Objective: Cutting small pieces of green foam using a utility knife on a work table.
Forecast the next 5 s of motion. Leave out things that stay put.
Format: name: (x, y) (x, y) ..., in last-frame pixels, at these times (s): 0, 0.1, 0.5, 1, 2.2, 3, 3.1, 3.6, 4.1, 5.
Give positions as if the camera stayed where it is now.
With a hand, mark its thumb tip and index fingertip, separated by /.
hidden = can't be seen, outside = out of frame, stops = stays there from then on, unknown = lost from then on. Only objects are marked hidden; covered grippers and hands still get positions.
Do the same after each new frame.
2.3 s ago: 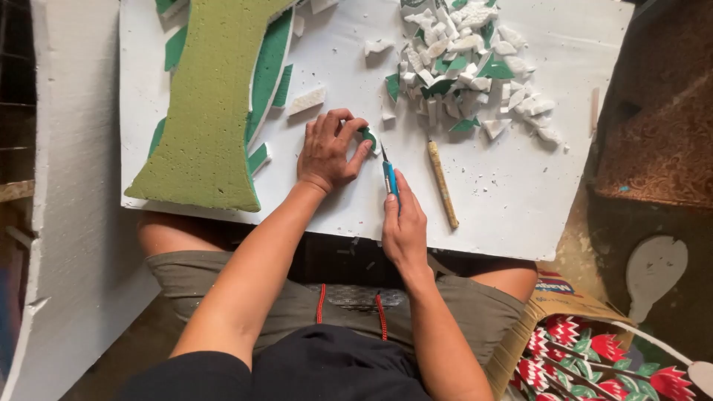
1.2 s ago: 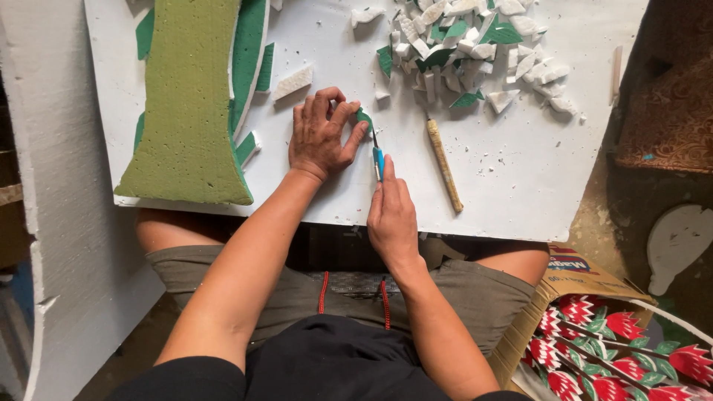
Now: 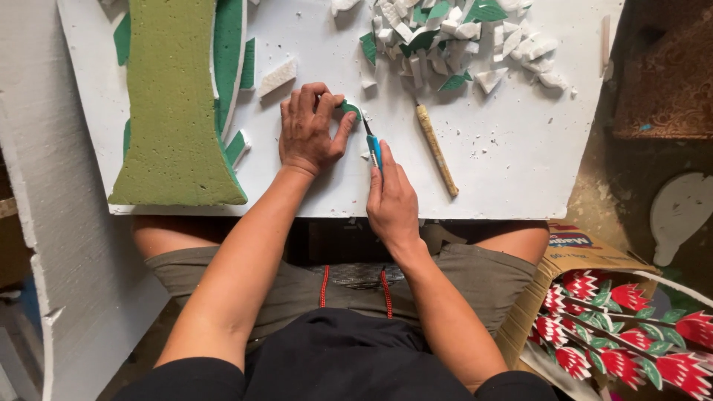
blue utility knife: (374, 149) (374, 149) (372, 149) (398, 184) (373, 154) (436, 154) (466, 156) (492, 168) stops
wooden-handled carving tool: (436, 149) (436, 149) (436, 149) (436, 149) (436, 149) (436, 149) (436, 149) (436, 149) (413, 128) (365, 168)
left hand: (353, 114)/(337, 105) (353, 114)/(337, 105) (355, 113)/(336, 106) (351, 116)/(337, 106) (348, 120)/(342, 116) (347, 120)/(355, 99) (346, 120)/(359, 103) (347, 119)/(347, 107) (344, 112)/(342, 99) (328, 111)/(341, 88)
right hand: (375, 170)/(382, 141) (375, 171)/(382, 142) (374, 172)/(380, 142) (401, 197)/(402, 168) (379, 154)/(373, 138) (433, 165)/(442, 140) (458, 169)/(470, 146) (417, 123)/(417, 108) (427, 108)/(429, 97) (375, 159)/(375, 138)

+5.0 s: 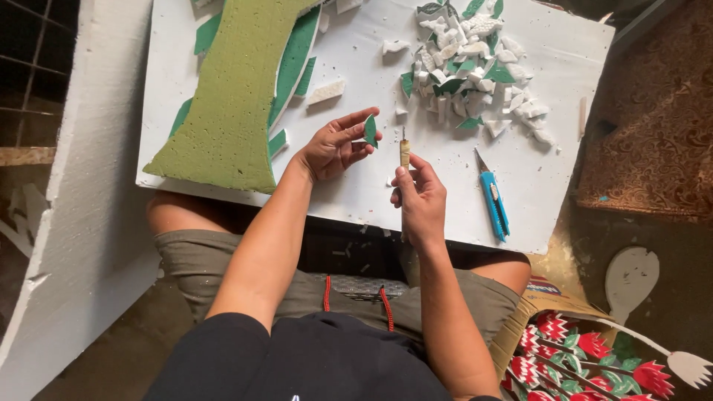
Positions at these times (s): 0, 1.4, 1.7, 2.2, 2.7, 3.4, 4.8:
wooden-handled carving tool: (404, 167) (376, 148) (375, 147) (376, 149) (376, 150) (378, 151) (376, 145)
left hand: (363, 126)/(375, 110) (368, 134)/(377, 132) stops
right hand: (401, 170)/(402, 154) (379, 146)/(380, 135) (380, 145)/(380, 135) (377, 145)/(381, 136) (381, 156)/(382, 140) (381, 156)/(382, 139) (382, 153)/(381, 131)

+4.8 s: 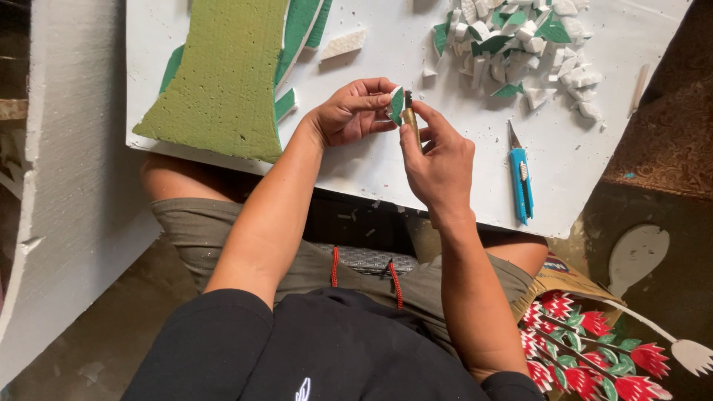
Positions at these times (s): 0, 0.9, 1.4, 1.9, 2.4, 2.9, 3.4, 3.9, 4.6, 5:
wooden-handled carving tool: (412, 128) (411, 132) (412, 133) (409, 141) (413, 133) (411, 134) (412, 143) (418, 170) (419, 128) hidden
right hand: (409, 127)/(409, 100) (407, 129)/(405, 106) (404, 132)/(405, 109) (403, 143)/(404, 120) (409, 131)/(411, 106) (404, 129)/(407, 104) (406, 142)/(404, 122) (420, 131)/(423, 113) (420, 118)/(417, 118) (412, 113)/(405, 121)

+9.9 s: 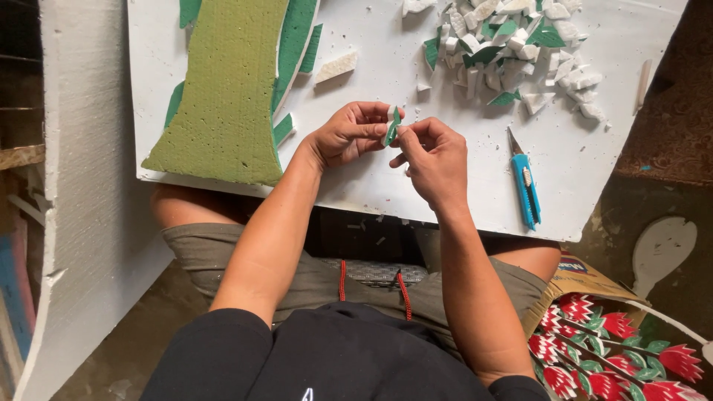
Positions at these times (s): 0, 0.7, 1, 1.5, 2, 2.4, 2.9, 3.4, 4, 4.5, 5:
right hand: (401, 130)/(396, 135) (409, 152)/(401, 155) (401, 160)/(392, 162) (400, 134)/(395, 139) (398, 134)/(393, 138) (398, 134)/(393, 141) stops

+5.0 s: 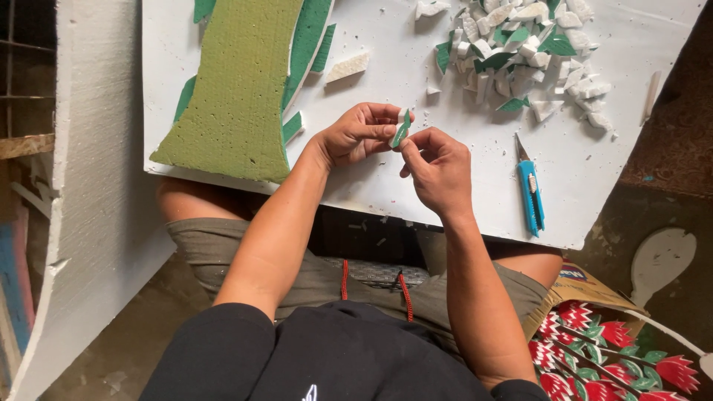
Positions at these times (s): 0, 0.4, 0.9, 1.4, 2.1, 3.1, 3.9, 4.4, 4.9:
right hand: (407, 143)/(401, 148) (408, 140)/(402, 145) (414, 136)/(406, 142) (411, 136)/(405, 140) (411, 136)/(405, 142) (410, 139)/(404, 145) (410, 136)/(404, 142) (428, 138)/(422, 143) (437, 125)/(430, 131)

